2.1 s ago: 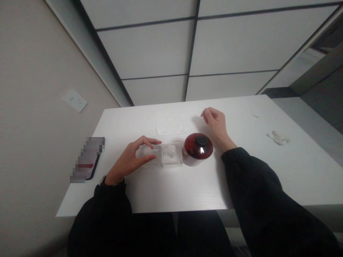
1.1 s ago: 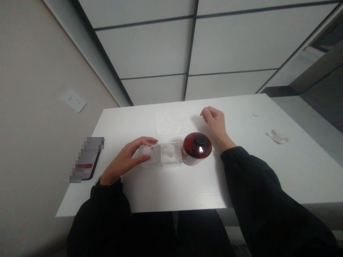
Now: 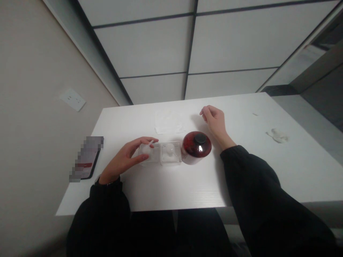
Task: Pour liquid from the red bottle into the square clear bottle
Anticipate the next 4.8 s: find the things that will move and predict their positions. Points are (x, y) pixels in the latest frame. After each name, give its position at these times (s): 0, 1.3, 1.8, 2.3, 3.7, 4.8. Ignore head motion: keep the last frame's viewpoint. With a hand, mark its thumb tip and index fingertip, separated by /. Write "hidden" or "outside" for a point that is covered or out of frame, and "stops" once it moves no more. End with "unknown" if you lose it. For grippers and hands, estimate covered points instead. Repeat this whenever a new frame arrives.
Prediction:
left hand: (152, 155)/(152, 149) (153, 156)/(151, 149) (150, 153)/(147, 128) (151, 157)/(150, 129) stops

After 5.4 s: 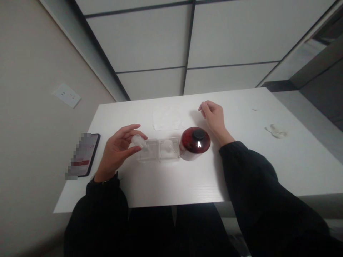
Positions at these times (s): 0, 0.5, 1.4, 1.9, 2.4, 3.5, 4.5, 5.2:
white pump head with dip tube: (139, 142) (132, 140) (122, 135) (122, 136) (122, 135) (121, 135) (127, 137) (118, 130)
left hand: (145, 147)/(140, 126) (136, 144)/(129, 125) (123, 140)/(114, 123) (125, 140)/(116, 123) (124, 140)/(115, 123) (122, 140)/(114, 123) (128, 144)/(121, 125) (117, 133)/(110, 120)

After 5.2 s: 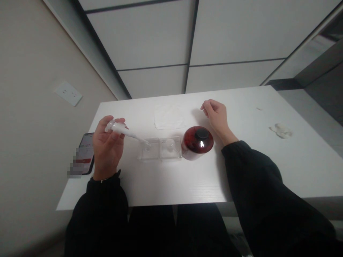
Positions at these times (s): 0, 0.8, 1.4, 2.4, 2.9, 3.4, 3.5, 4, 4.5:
white pump head with dip tube: (119, 128) (150, 108) (157, 111) (158, 113) (159, 112) (160, 111) stops
left hand: (118, 132)/(111, 118) (154, 110)/(150, 102) (157, 113)/(155, 108) (159, 115)/(157, 111) stops

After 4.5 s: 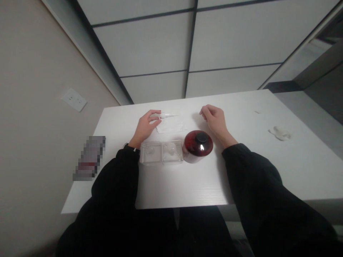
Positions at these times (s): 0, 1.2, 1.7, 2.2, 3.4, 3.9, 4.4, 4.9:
left hand: (161, 121)/(160, 114) (155, 133)/(158, 126) (173, 153)/(172, 144) stops

